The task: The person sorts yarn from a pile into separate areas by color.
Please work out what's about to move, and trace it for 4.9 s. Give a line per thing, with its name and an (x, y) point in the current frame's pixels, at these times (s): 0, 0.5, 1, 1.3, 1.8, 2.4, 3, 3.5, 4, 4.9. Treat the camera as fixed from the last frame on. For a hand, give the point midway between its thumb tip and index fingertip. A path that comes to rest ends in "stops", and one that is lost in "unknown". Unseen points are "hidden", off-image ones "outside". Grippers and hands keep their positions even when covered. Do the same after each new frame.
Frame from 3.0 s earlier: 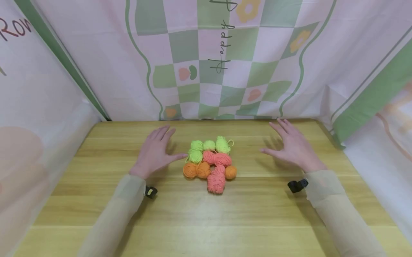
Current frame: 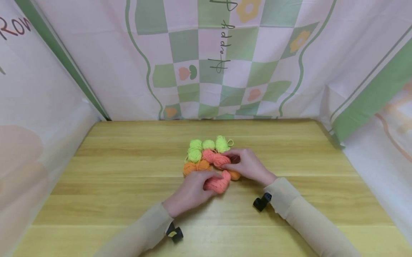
pink yarn skein: (218, 183) (203, 167) (182, 148) (169, 141) (152, 134) (139, 144) stops
pink yarn skein: (216, 158) (218, 159) (216, 159) (216, 159) (216, 159) (216, 159) (217, 159) (220, 154) (221, 145) (207, 140)
left hand: (229, 184) (212, 168) (191, 150) (178, 143) (160, 135) (148, 145) (144, 147) stops
right hand: (229, 161) (229, 161) (230, 162) (230, 162) (230, 162) (230, 161) (232, 160) (237, 155) (239, 148) (224, 143)

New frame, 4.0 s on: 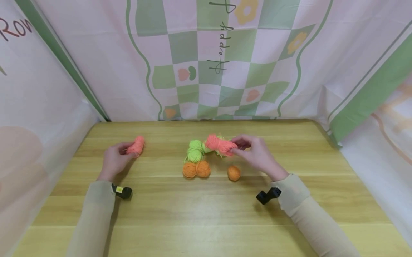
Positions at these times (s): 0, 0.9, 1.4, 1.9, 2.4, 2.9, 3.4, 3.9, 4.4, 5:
pink yarn skein: (221, 145) (207, 140) (190, 150) (180, 159) (174, 154) (162, 142) (158, 140) (151, 151) (144, 153) (143, 153)
left hand: (143, 149) (143, 149) (143, 149) (143, 149) (143, 149) (143, 149) (143, 149) (144, 149) (140, 146) (137, 138)
right hand: (238, 148) (224, 143) (207, 153) (196, 161) (191, 156) (177, 143) (172, 140) (166, 151) (154, 159) (159, 150)

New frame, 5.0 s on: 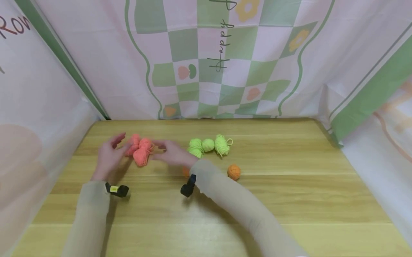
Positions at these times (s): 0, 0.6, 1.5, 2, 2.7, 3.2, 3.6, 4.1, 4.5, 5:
left hand: (137, 137) (155, 131) (188, 148) (198, 157) (203, 168) (205, 170) stops
right hand: (159, 149) (178, 122) (213, 114) (230, 120) (243, 143) (240, 164) (239, 171) stops

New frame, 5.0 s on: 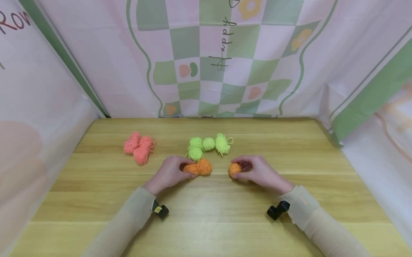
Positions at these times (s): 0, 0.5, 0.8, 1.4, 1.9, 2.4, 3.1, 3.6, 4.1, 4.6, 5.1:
orange yarn skein: (198, 168) (198, 167) (198, 167) (197, 168) (198, 168) (198, 167) (198, 168) (204, 169) (220, 156) (239, 144) (250, 125)
small orange yarn ball: (234, 169) (238, 168) (240, 165) (250, 157) (261, 149) (270, 149) (275, 150) stops
left hand: (204, 170) (204, 171) (204, 171) (204, 170) (204, 170) (204, 170) (205, 171) (211, 171) (227, 159) (246, 147) (256, 126)
right hand: (240, 169) (244, 166) (247, 164) (257, 156) (268, 148) (277, 147) (283, 148) stops

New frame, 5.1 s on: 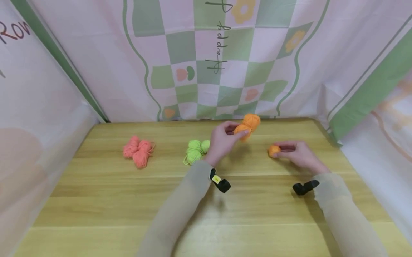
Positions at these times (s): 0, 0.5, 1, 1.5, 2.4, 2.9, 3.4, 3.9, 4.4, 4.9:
orange yarn skein: (247, 126) (256, 119) (257, 144) (257, 147) (265, 148) stops
left hand: (253, 127) (262, 120) (263, 143) (264, 146) (272, 151) (271, 149) (261, 132) (233, 117) (213, 119) (207, 133)
right hand: (282, 149) (283, 150) (283, 149) (282, 149) (283, 148) (283, 147) (286, 141) (282, 132) (270, 126) (258, 126)

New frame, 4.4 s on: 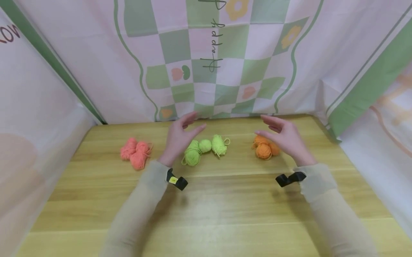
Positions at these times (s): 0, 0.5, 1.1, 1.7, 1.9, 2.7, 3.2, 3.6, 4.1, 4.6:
lime green yarn skein with loop: (219, 146) (219, 146) (219, 146) (218, 145) (218, 145) (219, 143) (221, 138) (222, 133) (225, 130) (228, 130)
left hand: (210, 119) (204, 132) (202, 147) (198, 149) stops
right hand: (268, 124) (256, 124) (238, 134) (226, 143) (226, 143) (227, 142) (229, 137) (231, 134) (233, 130) (237, 130)

